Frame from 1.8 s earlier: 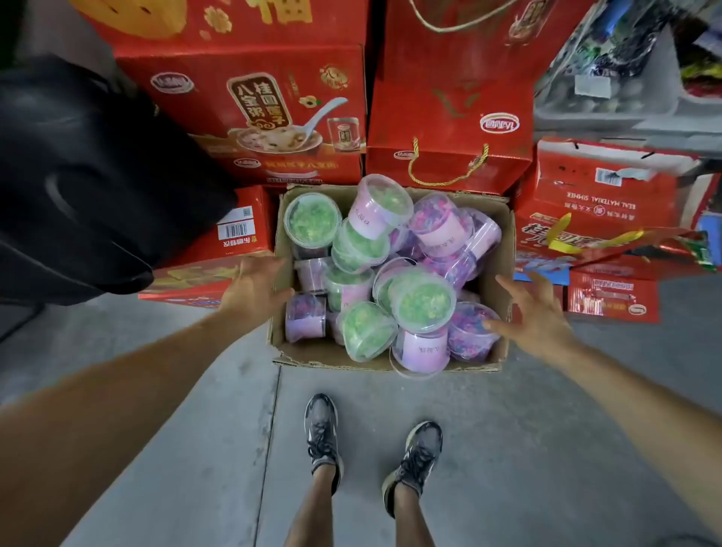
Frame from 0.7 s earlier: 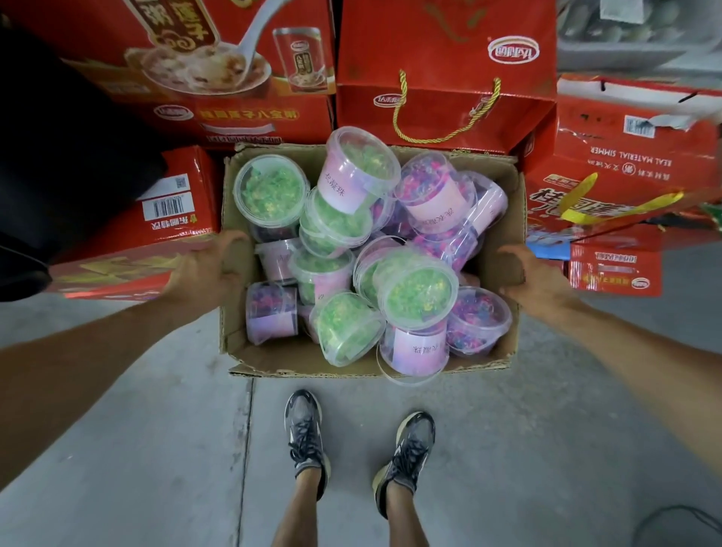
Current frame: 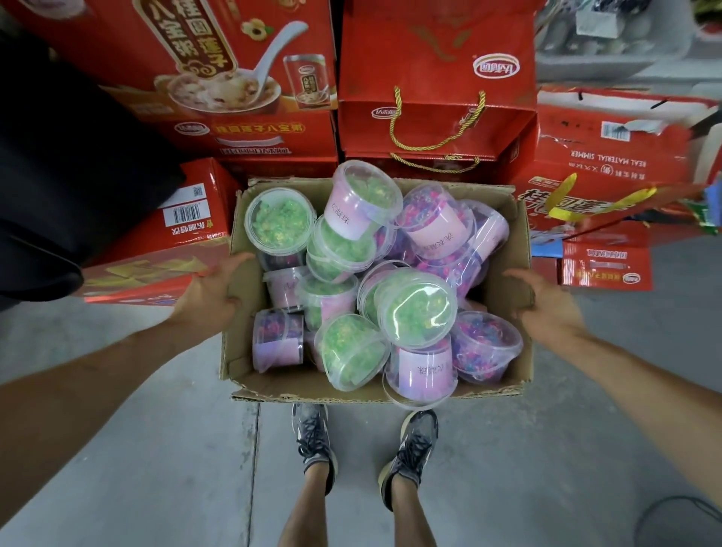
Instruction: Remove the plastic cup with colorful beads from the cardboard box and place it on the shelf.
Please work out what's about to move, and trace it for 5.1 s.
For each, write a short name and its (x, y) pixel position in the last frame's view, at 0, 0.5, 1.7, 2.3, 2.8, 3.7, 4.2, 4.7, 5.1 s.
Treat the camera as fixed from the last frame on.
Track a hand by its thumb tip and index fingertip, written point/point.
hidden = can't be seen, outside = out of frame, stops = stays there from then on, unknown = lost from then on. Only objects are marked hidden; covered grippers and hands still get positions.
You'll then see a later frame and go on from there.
open cardboard box: (378, 290) (388, 314) outside outside outside outside outside outside outside
left hand: (232, 302)/(253, 254) (211, 324)/(236, 266) (363, 91)/outside outside outside outside outside outside outside
right hand: (520, 318)/(504, 271) (560, 350)/(538, 291) outside unknown

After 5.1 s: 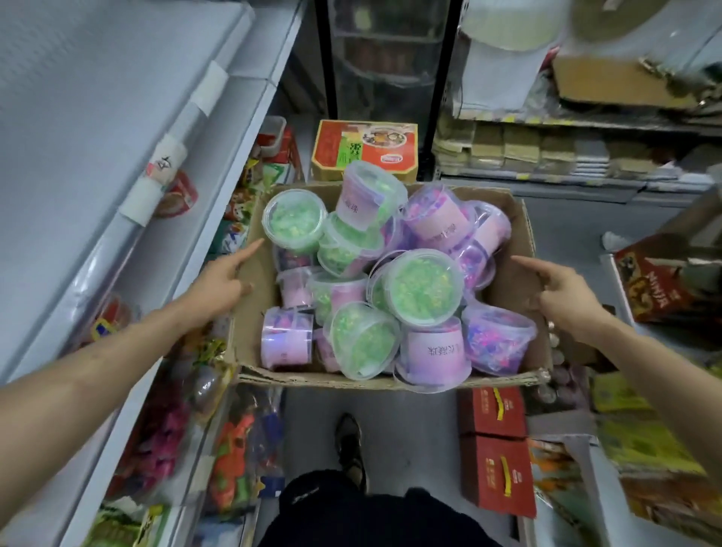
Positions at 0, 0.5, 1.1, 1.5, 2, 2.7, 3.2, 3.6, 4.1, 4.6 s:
open cardboard box: (390, 285) (394, 186) (382, 128) (371, 113) (363, 114) (363, 122) stops
plastic cup of green beads: (422, 288) (422, 288) (422, 288) (422, 288) (422, 288) (422, 288) (422, 288) (422, 288) (422, 288) (379, 132)
plastic cup of green beads: (362, 339) (362, 339) (362, 339) (362, 339) (362, 339) (362, 339) (362, 339) (362, 339) (362, 339) (348, 176)
left hand: (247, 293)/(263, 243) (273, 180)/(289, 140) (280, 114)/(293, 81) (274, 98)/(290, 65) (275, 97)/(284, 74) (276, 107)/(288, 82) (281, 107)/(286, 84) (298, 95)/(297, 73) (328, 124)/(340, 96) (333, 134)/(351, 99)
right hand: (532, 314)/(515, 263) (516, 199)/(502, 157) (486, 137)/(477, 105) (470, 117)/(462, 90) (455, 114)/(445, 93) (448, 120)/(439, 98) (437, 117)/(436, 96) (426, 89)/(428, 67) (387, 95)/(389, 58) (370, 104)/(375, 56)

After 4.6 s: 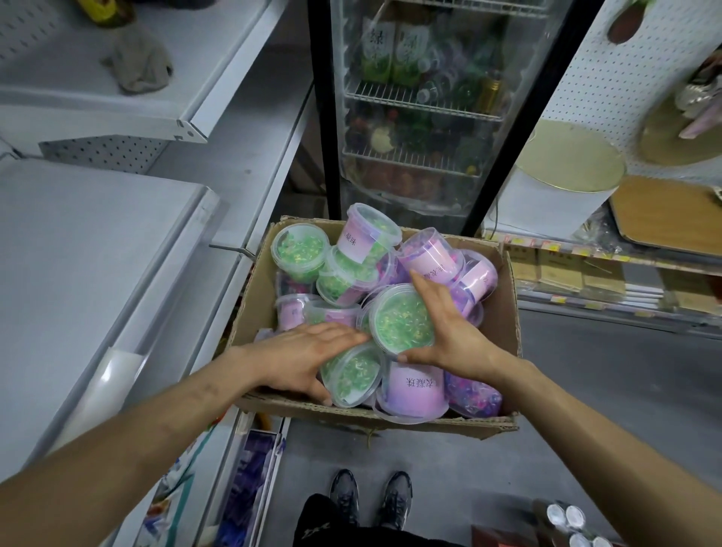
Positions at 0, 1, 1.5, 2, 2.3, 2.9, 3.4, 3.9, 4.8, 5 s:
plastic cup of green beads: (403, 321) (410, 288) (392, 279) (318, 284) (209, 328) outside hidden hidden hidden hidden
plastic cup of green beads: (351, 372) (357, 370) (309, 330) (223, 328) (101, 394) outside outside outside outside outside
left hand: (331, 400)/(367, 329) (342, 403)/(344, 327) (311, 362)/(293, 298) (254, 405)/(181, 348) outside unknown
right hand: (399, 360)/(413, 270) (387, 315)/(425, 263) (385, 310)/(406, 254) (337, 347)/(331, 261) (221, 427)/(185, 310) outside unknown

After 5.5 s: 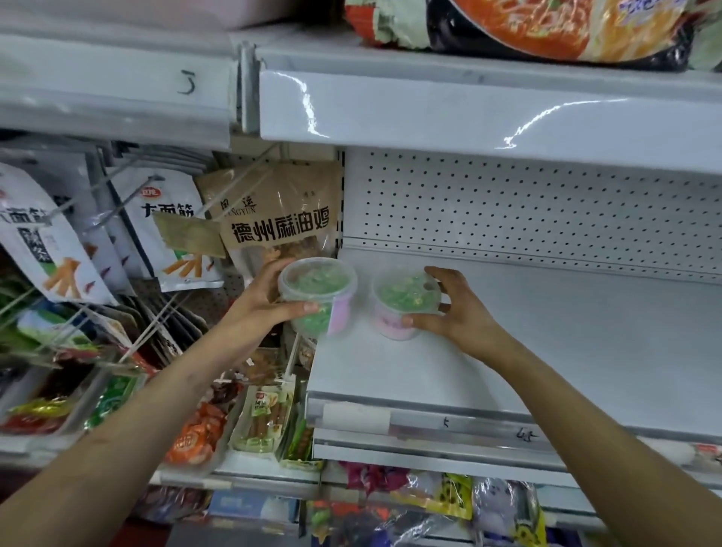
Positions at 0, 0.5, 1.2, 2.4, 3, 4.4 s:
plastic cup of green beads: (404, 302) (377, 266) (375, 250) (383, 251) (381, 253) (374, 250)
plastic cup of green beads: (317, 295) (306, 287) (310, 284) (431, 305) (433, 301) (434, 257)
left hand: (317, 308)/(307, 264) (302, 302)/(291, 258) (309, 295)/(294, 253) (413, 314)/(406, 286) (370, 270)/(372, 245) (362, 258)/(370, 243)
right hand: (403, 321)/(424, 272) (381, 279)/(395, 245) (380, 262)/(386, 238) (434, 324)/(455, 267) (444, 318)/(450, 266) (446, 273)/(451, 246)

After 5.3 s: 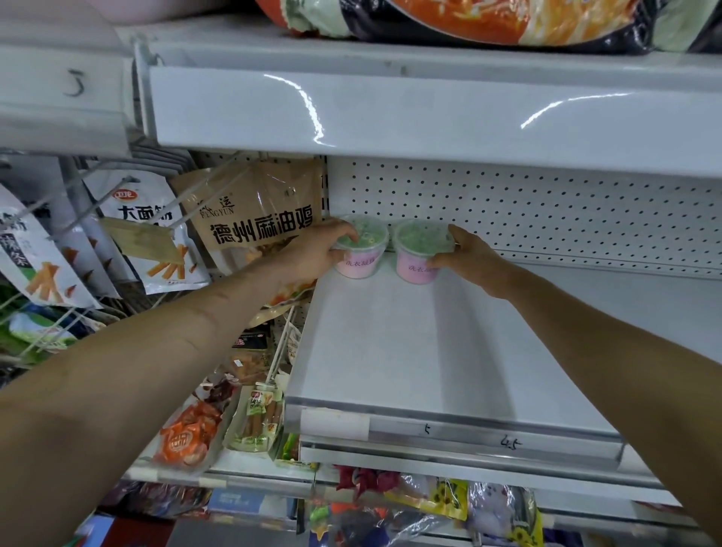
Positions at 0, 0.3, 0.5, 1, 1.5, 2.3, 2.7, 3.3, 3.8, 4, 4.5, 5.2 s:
left hand: (342, 256)/(355, 244) (350, 264)/(355, 234) (385, 284)/(385, 248) (585, 426)/(593, 364) outside outside outside outside outside outside outside outside
right hand: (427, 268)/(428, 238) (443, 277)/(465, 250) (454, 296)/(485, 254) (630, 460)/(700, 423) outside outside outside outside outside outside outside outside

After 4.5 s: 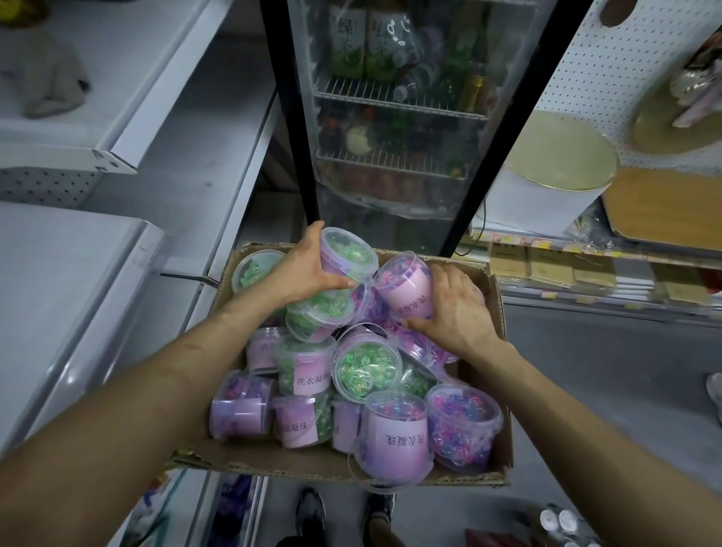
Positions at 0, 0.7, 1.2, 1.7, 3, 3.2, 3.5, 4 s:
plastic cup of green beads: (346, 258) (327, 267) (323, 282) (323, 280) outside outside hidden hidden
plastic cup of multicolored beads: (406, 285) (401, 284) (390, 300) (394, 296) (205, 355) (73, 465) outside hidden
left hand: (356, 285)/(321, 223) (341, 297)/(300, 234) (338, 315)/(294, 252) (336, 314)/(294, 250) (81, 437)/outside outside unknown
right hand: (399, 319)/(434, 268) (402, 319)/(434, 252) (394, 318)/(398, 258) (389, 336)/(416, 279) (199, 417)/(214, 304) outside/(62, 396) outside unknown

